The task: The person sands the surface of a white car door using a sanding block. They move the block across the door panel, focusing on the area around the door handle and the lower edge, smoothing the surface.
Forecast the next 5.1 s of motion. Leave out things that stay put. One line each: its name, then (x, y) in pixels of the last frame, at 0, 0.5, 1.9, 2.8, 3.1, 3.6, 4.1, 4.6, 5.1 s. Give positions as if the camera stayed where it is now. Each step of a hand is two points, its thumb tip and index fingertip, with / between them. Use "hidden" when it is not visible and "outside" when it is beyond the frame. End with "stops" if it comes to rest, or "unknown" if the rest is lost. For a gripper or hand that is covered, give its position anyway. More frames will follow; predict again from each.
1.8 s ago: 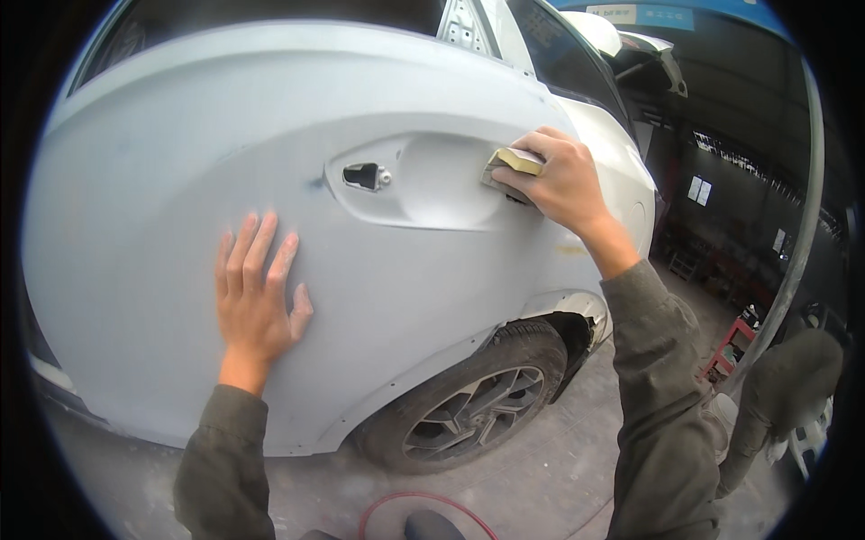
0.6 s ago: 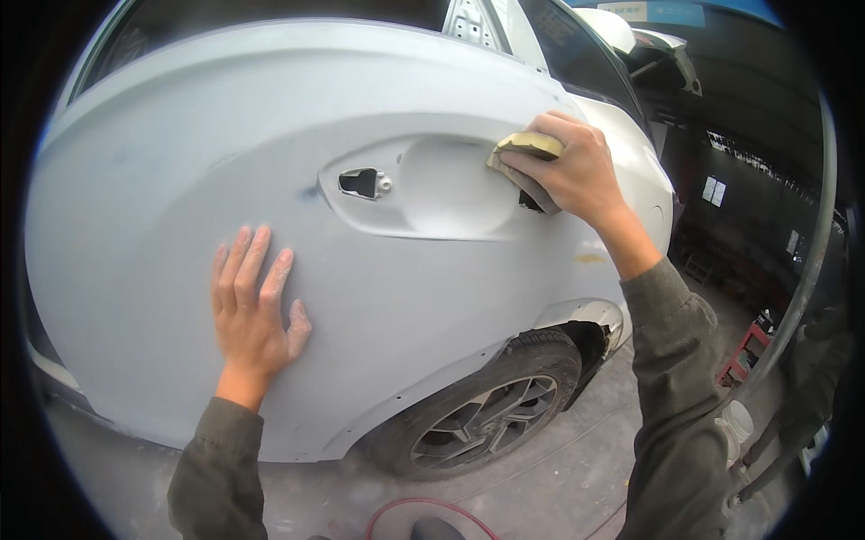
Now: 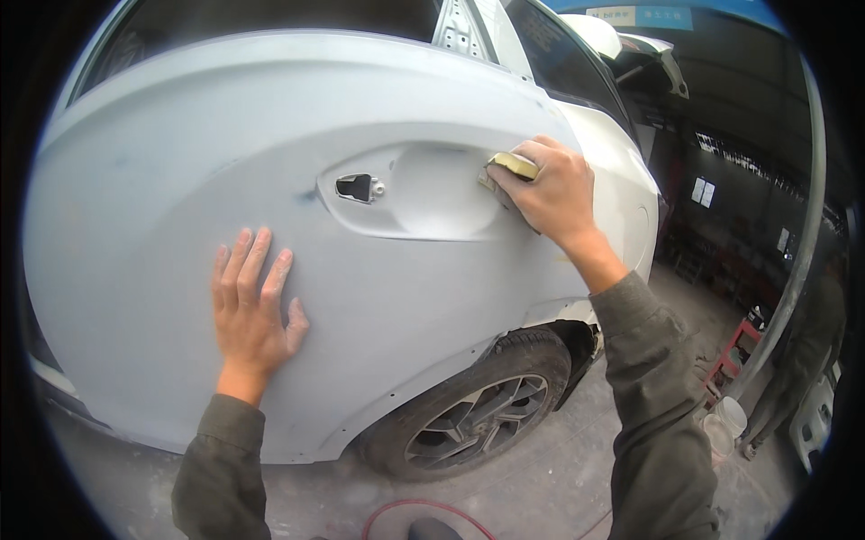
yellow and gray sanding sponge: (508, 171) (508, 187) (509, 183) (573, 199) (522, 166) (485, 276) (474, 282) stops
left hand: (281, 300)/(285, 253) (281, 299)/(285, 254) (285, 298)/(290, 254) (284, 300)/(289, 253) (280, 300)/(286, 254) (299, 287)/(312, 249) (452, 176)/(472, 107) (443, 152)/(449, 111) (379, 147)/(383, 106)
right hand: (493, 172)/(509, 167) (491, 170)/(508, 170) (490, 168)/(509, 168) (518, 186)/(551, 170) (484, 173)/(536, 149) (459, 289)/(501, 260) (449, 299)/(489, 269) stops

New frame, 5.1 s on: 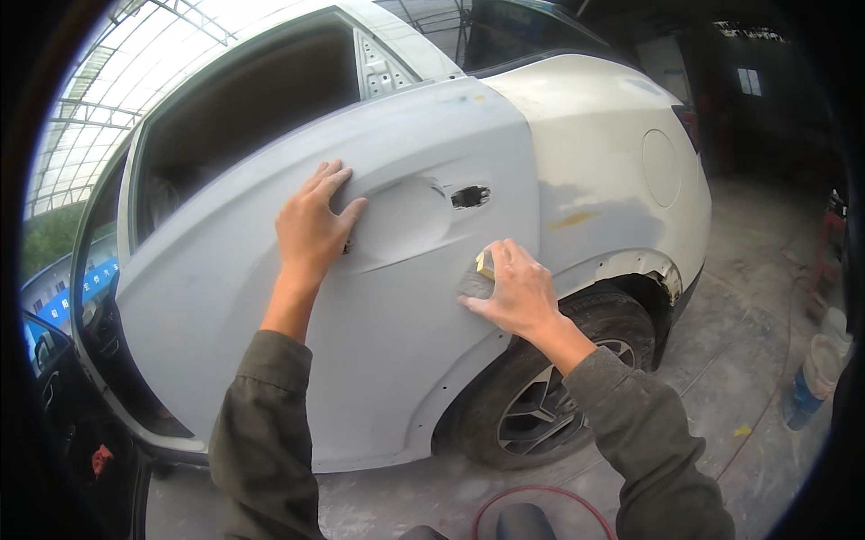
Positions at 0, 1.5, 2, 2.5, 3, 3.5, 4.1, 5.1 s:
yellow and gray sanding sponge: (478, 275) (422, 367) (451, 310) (433, 170) (419, 189) (441, 174) (432, 171) (425, 176)
left hand: (356, 203)/(345, 172) (376, 336)/(399, 337) (431, 339)/(432, 328) (269, 270)/(250, 253) (270, 275)/(250, 252) (262, 276)/(244, 251) stops
right hand: (467, 296)/(492, 258) (426, 365)/(424, 340) (448, 312)/(446, 285) (442, 174)/(425, 157) (417, 178)/(411, 172) (426, 173)/(423, 167) (422, 170)/(415, 167) (414, 173)/(410, 167)

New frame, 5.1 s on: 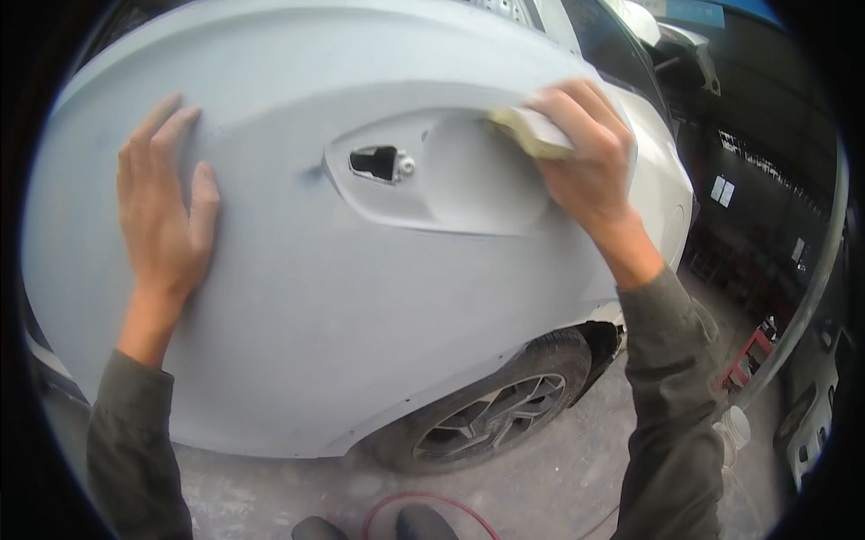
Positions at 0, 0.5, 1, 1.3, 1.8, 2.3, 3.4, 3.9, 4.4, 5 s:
yellow and gray sanding sponge: (532, 134) (553, 131) (535, 139) (535, 140) (512, 137) (495, 135) (572, 152) (544, 140) (554, 145) (562, 152)
right hand: (515, 121)/(526, 112) (535, 129)/(544, 110) (519, 125)/(519, 114) (510, 124)/(516, 113) (509, 127)/(509, 115) (497, 119)/(497, 110) (558, 140)/(563, 129) (544, 135)/(543, 124) (545, 136)/(549, 131) (562, 155)/(559, 136)

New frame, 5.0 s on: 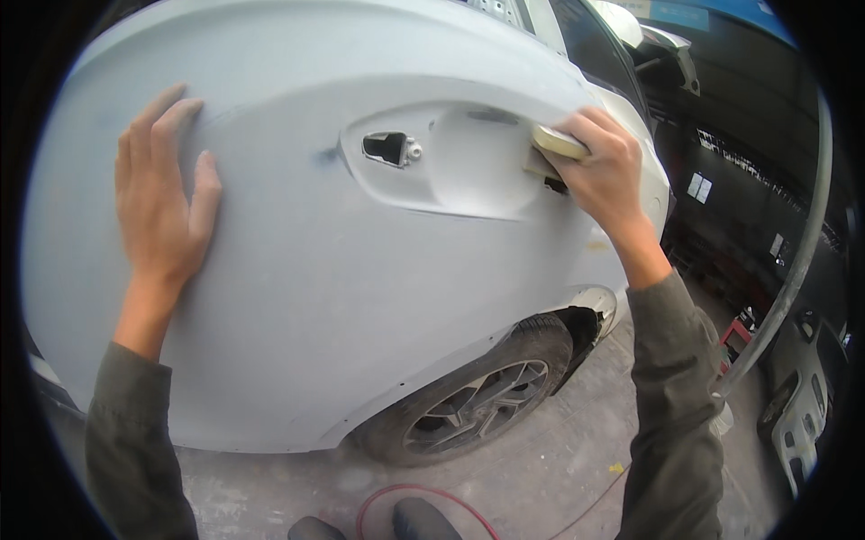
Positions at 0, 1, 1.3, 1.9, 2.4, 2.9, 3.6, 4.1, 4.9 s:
yellow and gray sanding sponge: (554, 147) (550, 142) (554, 141) (557, 151) (557, 145) (565, 172) (611, 206) (617, 275) (627, 277)
left hand: (196, 156)/(196, 101) (200, 154)/(196, 104) (198, 154)/(196, 103) (199, 152)/(197, 106) (198, 152)/(194, 106) (198, 151)/(194, 105) (194, 160)/(191, 112) (498, 141)/(517, 69) (494, 122)/(512, 78)
right hand: (553, 150)/(552, 132) (546, 130)/(547, 121) (549, 134)/(550, 124) (541, 142)/(564, 139) (542, 144)/(561, 146) (544, 148)/(565, 156) (595, 178)/(601, 184) (627, 259)/(615, 251) (644, 270)/(626, 246)

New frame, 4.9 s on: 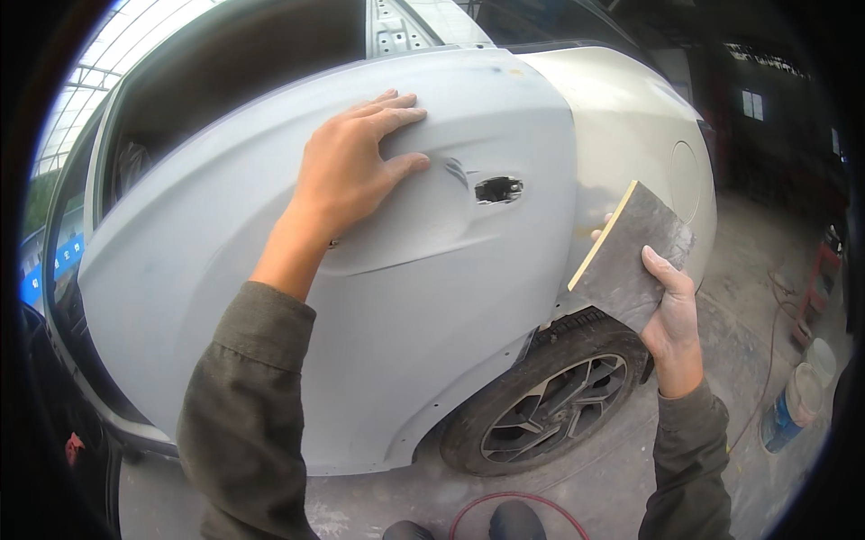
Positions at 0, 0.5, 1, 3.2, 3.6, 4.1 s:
yellow and gray sanding sponge: (631, 256) (567, 160) (381, 187) (460, 145) (416, 168) (415, 167)
left hand: (416, 160)/(414, 111) (299, 188)/(287, 148) (235, 229)/(226, 185) (222, 236)/(217, 192) stops
right hand: (646, 244)/(624, 220) (538, 176)/(539, 141) (376, 164)/(376, 161) (425, 158)/(441, 136) (401, 167)/(402, 147) (404, 159)/(404, 148)

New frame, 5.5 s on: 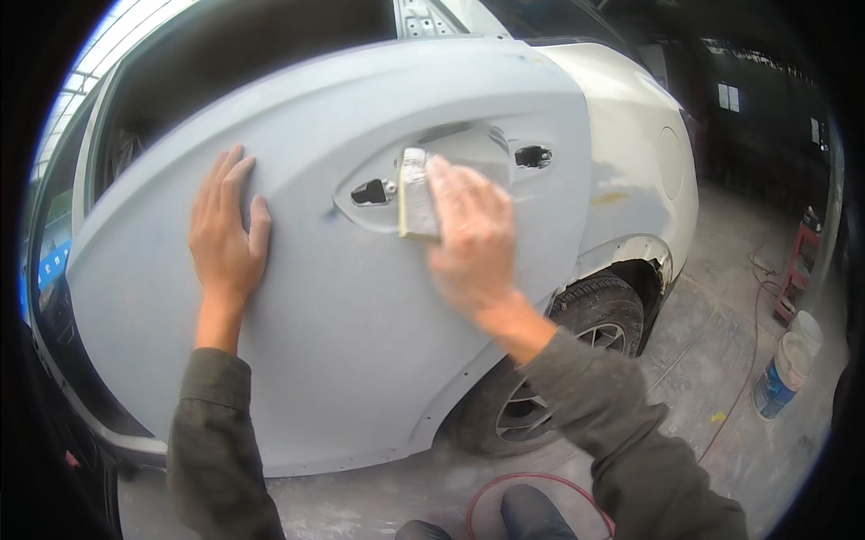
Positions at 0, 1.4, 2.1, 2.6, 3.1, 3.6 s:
yellow and gray sanding sponge: (426, 197) (420, 179) (444, 166) (410, 175) (411, 179) (417, 219)
right hand: (431, 219)/(436, 162) (406, 214)/(398, 162) (447, 197)/(426, 152) (409, 209)/(402, 156) (402, 215)/(391, 163) (445, 242)/(426, 196)

